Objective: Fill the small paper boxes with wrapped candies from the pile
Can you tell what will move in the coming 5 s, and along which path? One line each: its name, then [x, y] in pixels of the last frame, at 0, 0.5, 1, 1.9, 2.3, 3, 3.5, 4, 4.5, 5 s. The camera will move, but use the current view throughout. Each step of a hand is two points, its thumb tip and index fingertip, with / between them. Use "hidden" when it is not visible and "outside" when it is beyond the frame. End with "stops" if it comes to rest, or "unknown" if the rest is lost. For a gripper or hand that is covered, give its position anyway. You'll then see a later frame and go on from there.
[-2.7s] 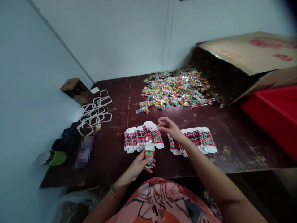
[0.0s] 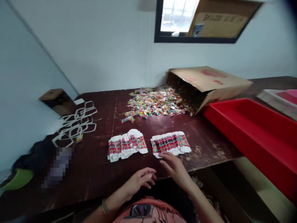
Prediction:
small colorful paper box: hidden [132, 159] [151, 191] [152, 198] [147, 197] [127, 189] [139, 163] [145, 170] [143, 174] [143, 177]
wrapped candy: hidden hidden hidden hidden hidden hidden [145, 149] [149, 159] hidden hidden
left hand: [153, 175]/[156, 173] [131, 162]/[139, 158] [164, 213]/[162, 198] [148, 192]/[149, 192] [145, 190]/[147, 174] [120, 197]/[127, 192] [142, 169]/[142, 158] [151, 176]/[150, 168] [142, 164]/[149, 172] [144, 169]/[150, 169]
right hand: [162, 162]/[159, 157] [140, 171]/[137, 172] [149, 205]/[150, 203] [154, 194]/[151, 190] [147, 188]/[143, 188] [145, 120]/[144, 116] [147, 146]/[147, 147] [149, 155]/[149, 157] [151, 165]/[149, 164] [147, 168]/[143, 167]

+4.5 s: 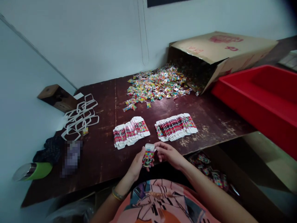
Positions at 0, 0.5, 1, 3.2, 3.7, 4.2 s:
small colorful paper box: [148, 157] [149, 160] [186, 163] hidden hidden hidden
left hand: [146, 148]/[155, 155] [149, 152]/[155, 152] [163, 161]/[165, 150] unknown
right hand: [155, 149]/[154, 147] [151, 151]/[147, 151] [182, 153]/[177, 152] unknown

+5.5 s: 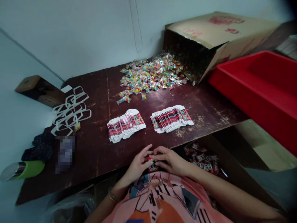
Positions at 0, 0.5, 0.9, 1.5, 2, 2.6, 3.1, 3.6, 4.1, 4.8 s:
small colorful paper box: [152, 164] [148, 157] [145, 151] [142, 145] [142, 150] [142, 156] [140, 157] hidden hidden hidden
small colorful paper box: hidden hidden hidden hidden hidden hidden [185, 116] [185, 116] [158, 136] [169, 154]
wrapped candy: hidden [170, 87] [166, 94] [143, 136] hidden hidden hidden hidden hidden hidden
right hand: [156, 167]/[148, 161] [172, 90]/[170, 85] [169, 95]/[167, 93] [143, 140]/[146, 140] [147, 142]/[145, 143] [145, 150]/[140, 150] [143, 153]/[136, 148] [191, 131]/[187, 122] [171, 146]/[167, 142] [169, 154]/[169, 152]

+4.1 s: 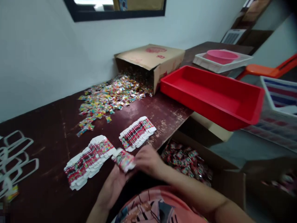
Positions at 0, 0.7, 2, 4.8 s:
small colorful paper box: [124, 160] [136, 175] [126, 197] [128, 202]
left hand: [119, 166]/[126, 156] [141, 179]/[137, 177] [120, 187]/[119, 174] unknown
right hand: [139, 164]/[135, 162] [137, 175]/[137, 173] [121, 183]/[120, 190] [126, 189]/[121, 182]

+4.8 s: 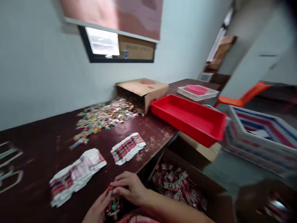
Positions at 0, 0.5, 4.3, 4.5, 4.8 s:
small colorful paper box: hidden [138, 140] hidden [104, 175] [115, 176]
wrapped candy: hidden hidden [134, 120] [129, 131] [114, 154]
right hand: [113, 190]/[110, 186] [142, 147]/[138, 140] [137, 119]/[136, 118] [131, 132]/[130, 132] [115, 154]/[115, 155]

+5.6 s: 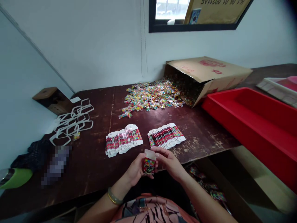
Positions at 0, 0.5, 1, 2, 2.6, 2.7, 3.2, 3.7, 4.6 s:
small colorful paper box: [176, 133] [176, 133] [176, 133] [178, 130] [176, 129] [174, 135] [154, 166] [151, 177] [152, 185]
left hand: [147, 153]/[156, 159] [153, 162]/[157, 161] [154, 167]/[157, 160] [160, 170]/[163, 169] [160, 168]/[163, 167] [154, 161]/[159, 157] [154, 173]/[156, 165] [163, 187]/[158, 183] [151, 181]/[151, 165]
right hand: [157, 155]/[152, 150] [154, 164]/[149, 163] [154, 162]/[150, 158] [180, 135]/[177, 135] [179, 133]/[178, 135] [173, 142]/[171, 141] [154, 159]/[152, 156] [154, 180]/[155, 181] [151, 181]/[151, 178]

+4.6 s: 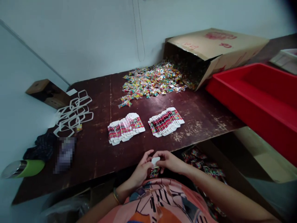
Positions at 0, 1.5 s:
small colorful paper box: [155, 168] [131, 150]
left hand: [154, 165]/[153, 151] [133, 156]/[136, 146]
right hand: [154, 165]/[154, 163] [141, 100]/[142, 97]

